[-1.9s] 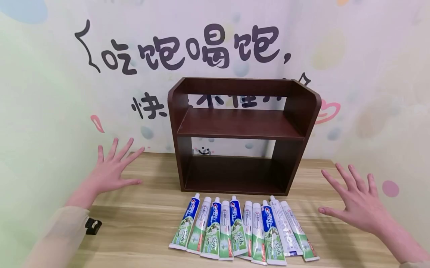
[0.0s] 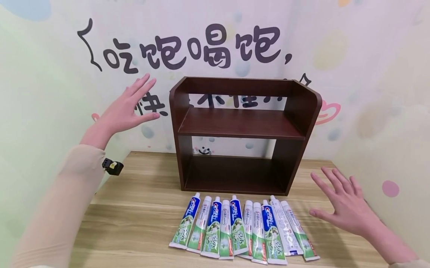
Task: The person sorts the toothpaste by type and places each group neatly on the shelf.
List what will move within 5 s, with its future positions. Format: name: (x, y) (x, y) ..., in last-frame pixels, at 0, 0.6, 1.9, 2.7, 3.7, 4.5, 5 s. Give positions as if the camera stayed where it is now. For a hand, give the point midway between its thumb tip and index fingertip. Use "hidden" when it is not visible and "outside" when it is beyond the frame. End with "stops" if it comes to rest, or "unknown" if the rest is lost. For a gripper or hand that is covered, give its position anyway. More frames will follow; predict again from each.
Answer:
left hand: (157, 99) (170, 92) (177, 96) stops
right hand: (311, 194) (307, 196) (294, 210) (292, 219) (291, 224) stops

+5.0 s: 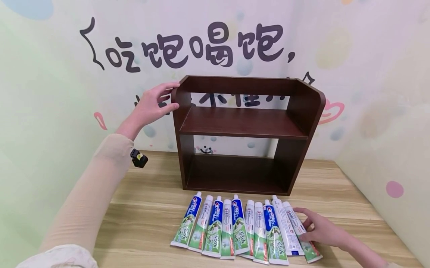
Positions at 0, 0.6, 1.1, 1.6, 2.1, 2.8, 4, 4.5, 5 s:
white and green toothpaste tube: (301, 232) (301, 231) (302, 232) (303, 222) (301, 212) (293, 196) (264, 157) (251, 140) (238, 123)
right hand: (295, 223) (296, 223) (297, 223) (300, 213) (297, 203) (290, 187) (263, 150) (251, 134) (239, 118)

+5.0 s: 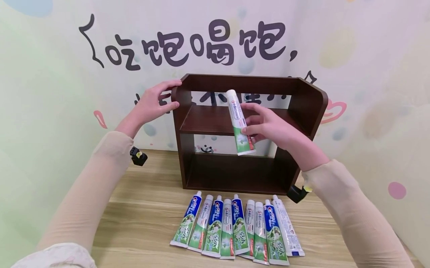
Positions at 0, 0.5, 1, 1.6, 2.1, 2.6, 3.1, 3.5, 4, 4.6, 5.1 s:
white and green toothpaste tube: (239, 123) (225, 109) (215, 96) (205, 90) (201, 97) (194, 104) (191, 108) (189, 110) (190, 111) stops
right hand: (240, 118) (226, 105) (216, 93) (208, 87) (203, 93) (197, 100) (194, 107) (190, 112) (190, 113) (190, 116) (190, 117)

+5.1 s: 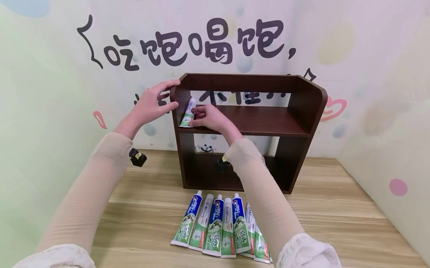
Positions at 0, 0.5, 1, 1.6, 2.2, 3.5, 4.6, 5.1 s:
right hand: (189, 116) (189, 117) (189, 115) (192, 104) (201, 98) (234, 127) (251, 171) (254, 190)

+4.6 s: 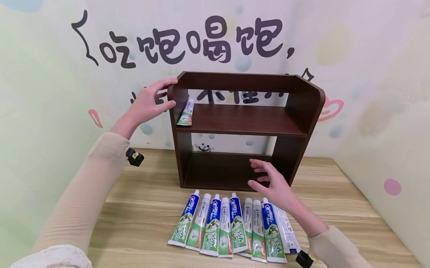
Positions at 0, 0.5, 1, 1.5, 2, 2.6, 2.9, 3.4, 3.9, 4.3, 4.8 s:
white and green toothpaste tube: (258, 231) (258, 231) (258, 231) (258, 231) (258, 230) (255, 228) (255, 228) (255, 227) (255, 225) (253, 216) (250, 197)
right hand: (248, 171) (251, 190) (254, 207) (256, 221) (255, 222) (251, 220) (251, 219) (250, 219) (253, 216) (251, 206) (251, 186)

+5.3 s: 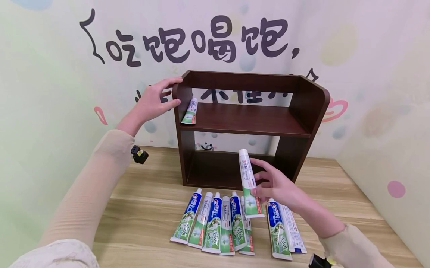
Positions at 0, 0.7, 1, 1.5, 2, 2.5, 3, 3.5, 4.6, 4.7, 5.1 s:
white and green toothpaste tube: (249, 184) (246, 162) (244, 155) (240, 139) (236, 122) (229, 105) (225, 96) (220, 96) (214, 101) (214, 102) (214, 106)
right hand: (250, 174) (247, 153) (246, 146) (242, 133) (238, 116) (230, 101) (226, 92) (222, 90) (215, 96) (214, 98) (212, 105)

